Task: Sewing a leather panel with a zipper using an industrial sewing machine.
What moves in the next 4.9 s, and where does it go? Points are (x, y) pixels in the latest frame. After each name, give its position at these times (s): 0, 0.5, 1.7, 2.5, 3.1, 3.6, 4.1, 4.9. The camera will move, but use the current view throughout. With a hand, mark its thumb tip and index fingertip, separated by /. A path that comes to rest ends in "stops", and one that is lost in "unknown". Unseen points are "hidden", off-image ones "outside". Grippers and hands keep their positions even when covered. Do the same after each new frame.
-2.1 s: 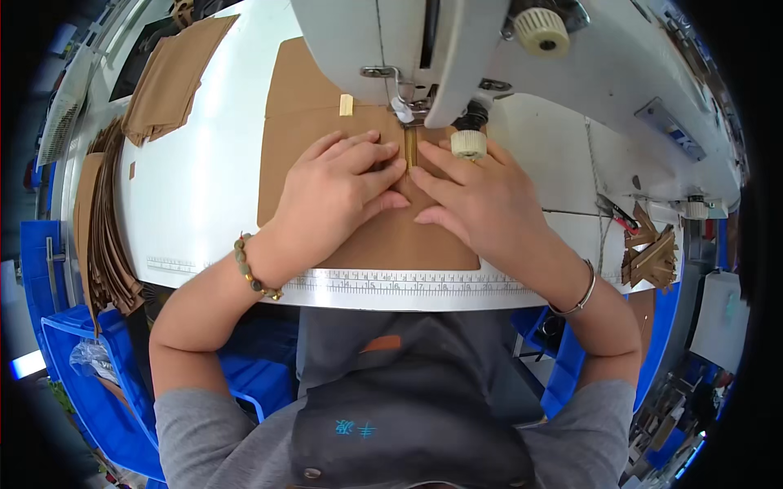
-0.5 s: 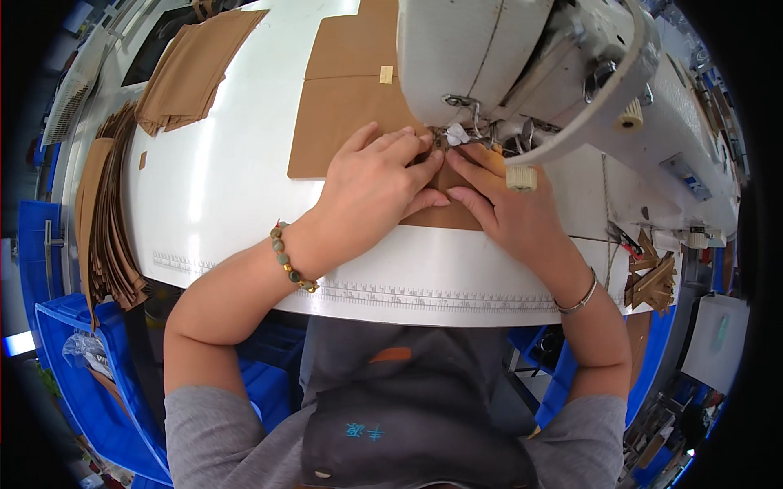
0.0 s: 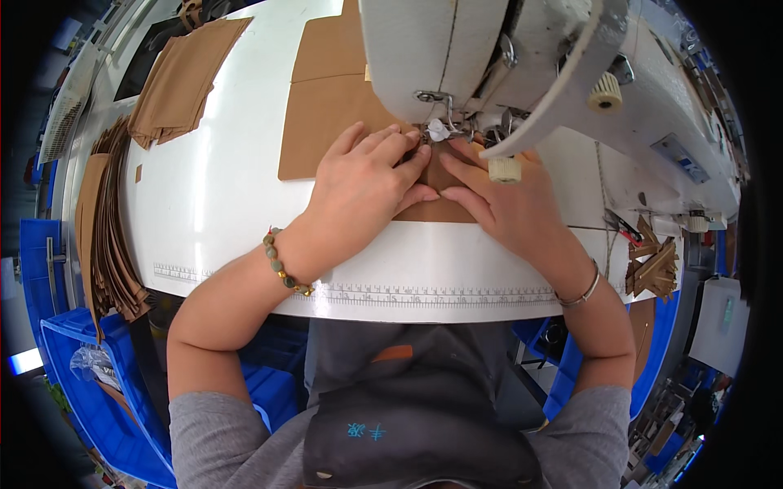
brown leather panel with zipper: (367, 108) (376, 110) (379, 116) (484, 176) (502, 170) (505, 166) (527, 185) (479, 155)
left hand: (430, 195)/(430, 149) (434, 201)/(431, 152) (444, 207)/(441, 156) (383, 209)/(415, 195) (382, 205)/(411, 191) (454, 179)/(479, 143) (474, 203)/(509, 162) (399, 193)/(424, 170)

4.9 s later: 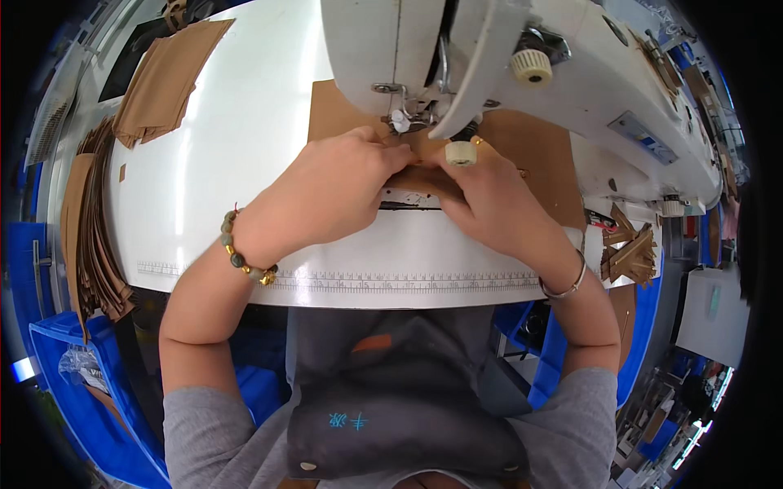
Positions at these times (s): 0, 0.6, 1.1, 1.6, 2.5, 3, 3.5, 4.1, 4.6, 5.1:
brown leather panel with zipper: (447, 147) (431, 143) (423, 137) (423, 139) (410, 140) (414, 141) (417, 140) (429, 141) (433, 150) (435, 142)
left hand: (370, 185)/(394, 163) (325, 191)/(331, 161) (375, 93)/(376, 73) (377, 90)/(376, 74) (353, 188)/(353, 143) (348, 167)/(370, 152) (356, 168)/(367, 152) (376, 208)/(382, 158) (390, 186)/(396, 145) (400, 186)/(400, 143)
right hand: (436, 202)/(430, 168) (439, 195)/(424, 166) (434, 177)/(427, 158) (430, 187)/(426, 169) (405, 175)/(414, 165) (413, 190)/(407, 159) (421, 182)/(413, 160) (424, 246)/(419, 157) (456, 242)/(450, 154) (728, 175)/(728, 176)

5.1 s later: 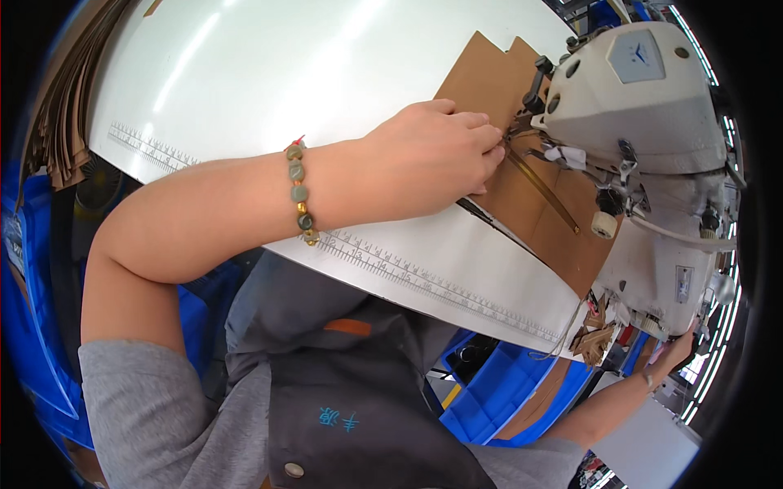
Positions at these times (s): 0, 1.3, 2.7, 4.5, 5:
brown leather panel with zipper: (529, 171) (531, 173) (543, 183) (543, 194) (545, 190)
left hand: (472, 188)/(494, 149) (472, 189)/(491, 151) (462, 181)/(471, 154) (471, 174)/(486, 149) (472, 172)/(481, 148)
right hand: (692, 325)/(690, 325) (671, 352)/(669, 343) (488, 185)/(504, 169) unknown

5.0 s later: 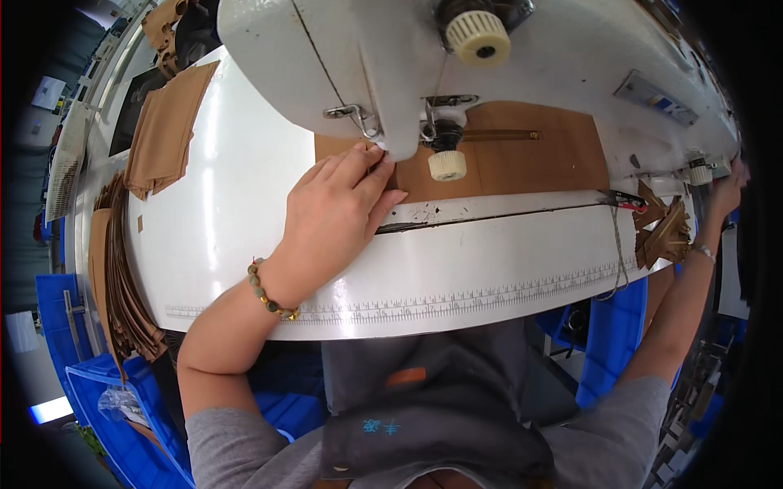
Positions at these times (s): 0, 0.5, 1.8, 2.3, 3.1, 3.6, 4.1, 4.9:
brown leather panel with zipper: (471, 149) (470, 147) (452, 243) (449, 249) (449, 243) (448, 241) (444, 234) (450, 227)
left hand: (395, 192)/(385, 170) (394, 196)/(382, 172) (378, 226)/(388, 188) (396, 240)/(385, 173) (406, 249)/(396, 176) (405, 249)/(397, 176) (403, 242)/(394, 171) (405, 231)/(391, 165)

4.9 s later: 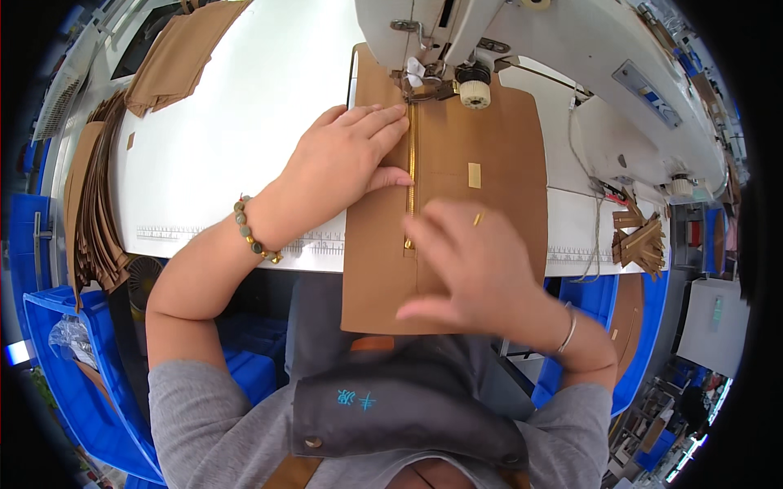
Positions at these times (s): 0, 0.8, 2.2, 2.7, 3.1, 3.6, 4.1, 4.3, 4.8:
brown leather panel with zipper: (447, 183) (444, 181) (465, 175) (449, 180) (447, 182) (446, 182) (445, 181) (446, 176) (441, 147)
left hand: (403, 180)/(402, 117) (381, 260)/(393, 239) (396, 302)/(402, 273) (374, 321)/(402, 286) (339, 231)/(350, 199) (389, 265)/(389, 181) (392, 272)/(405, 181) (390, 262)/(403, 173) (396, 211)/(401, 124)
right hand: (408, 300)/(411, 215) (463, 289)/(423, 243) (528, 224)/(528, 198) (416, 298)/(410, 250) (407, 310)/(407, 254) (419, 263)/(424, 190) (422, 270)/(423, 191) (423, 264)/(424, 182) (417, 209)/(423, 138)

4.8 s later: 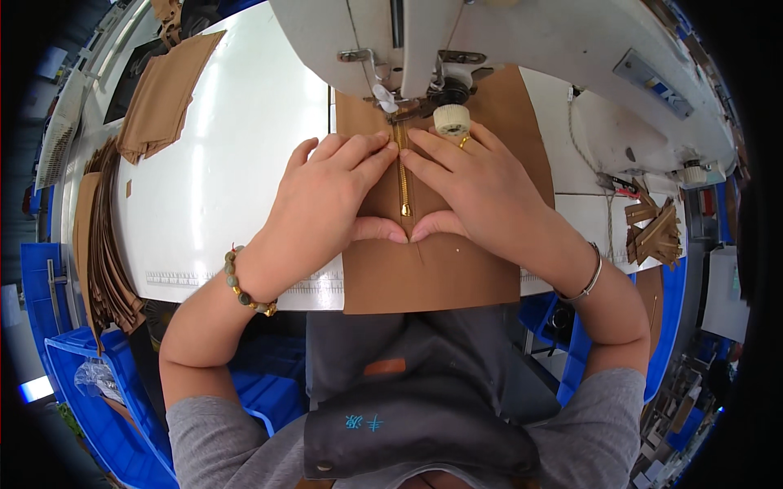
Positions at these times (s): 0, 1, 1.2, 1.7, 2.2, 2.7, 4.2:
brown leather panel with zipper: (434, 165) (435, 150) (434, 136) (430, 124) (426, 121) stops
left hand: (395, 238)/(389, 146) (390, 254)/(395, 185) (391, 238)/(394, 169) (394, 191)/(385, 127) (398, 209)/(393, 146) (398, 193)/(390, 132) (399, 179)/(389, 134)
right hand: (416, 232)/(414, 157) (422, 237)/(419, 186) (423, 222)/(413, 169) (418, 187)/(415, 139) (428, 182)/(424, 143) (415, 187)/(412, 138) (428, 157)/(434, 119)

